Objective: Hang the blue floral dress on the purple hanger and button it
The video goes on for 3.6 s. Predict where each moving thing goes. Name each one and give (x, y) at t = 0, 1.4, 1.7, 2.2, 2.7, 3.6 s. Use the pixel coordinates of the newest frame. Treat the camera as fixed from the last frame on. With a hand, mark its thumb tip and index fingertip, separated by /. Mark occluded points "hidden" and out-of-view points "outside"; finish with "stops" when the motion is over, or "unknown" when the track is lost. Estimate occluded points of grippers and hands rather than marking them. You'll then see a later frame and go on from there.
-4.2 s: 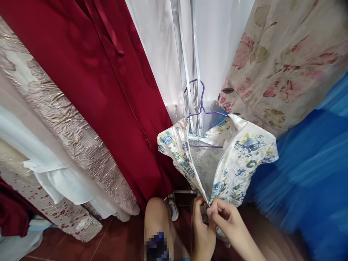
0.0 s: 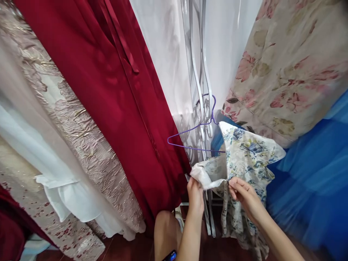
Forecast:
blue floral dress: (242, 174) (254, 216) (254, 224) (238, 210) (225, 198) (204, 170)
right hand: (231, 181)/(233, 192) (267, 234)/(260, 242) (256, 214)/(252, 233) unknown

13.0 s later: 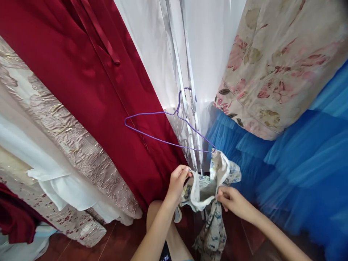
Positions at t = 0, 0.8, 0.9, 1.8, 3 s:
blue floral dress: (212, 196) (212, 232) (224, 228) (204, 179) (199, 173)
left hand: (189, 168)/(190, 174) (215, 216)/(213, 195) (215, 214)/(214, 203) (177, 192)/(179, 191) (151, 142)/(153, 143)
right hand: (214, 192)/(221, 200) (223, 217)/(212, 204) (229, 207)/(226, 203) (209, 134)/(202, 124) (256, 143)/(246, 156)

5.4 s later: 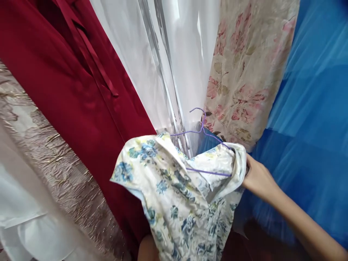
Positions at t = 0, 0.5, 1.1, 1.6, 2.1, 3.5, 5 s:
blue floral dress: (182, 196) (188, 200) (188, 200) (185, 198) (212, 187) (193, 185) (216, 186)
purple wire hanger: (202, 141) (189, 140) (192, 148) stops
right hand: (236, 174)/(233, 156) (240, 160)/(233, 143) (211, 199)/(212, 193) (202, 197)/(206, 206) (203, 222)/(209, 234) (194, 147)/(193, 153) (226, 178)/(225, 185)

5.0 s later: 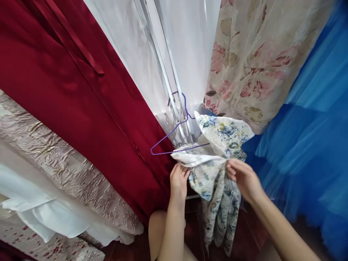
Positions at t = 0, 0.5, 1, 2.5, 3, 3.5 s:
blue floral dress: (219, 170) (234, 172) (229, 210) (233, 230) (247, 212) (195, 190)
right hand: (229, 162)/(229, 169) (234, 182)/(237, 185) (235, 176)/(217, 185) (238, 245)/(258, 248) (253, 173)/(265, 185) (213, 153)/(221, 161)

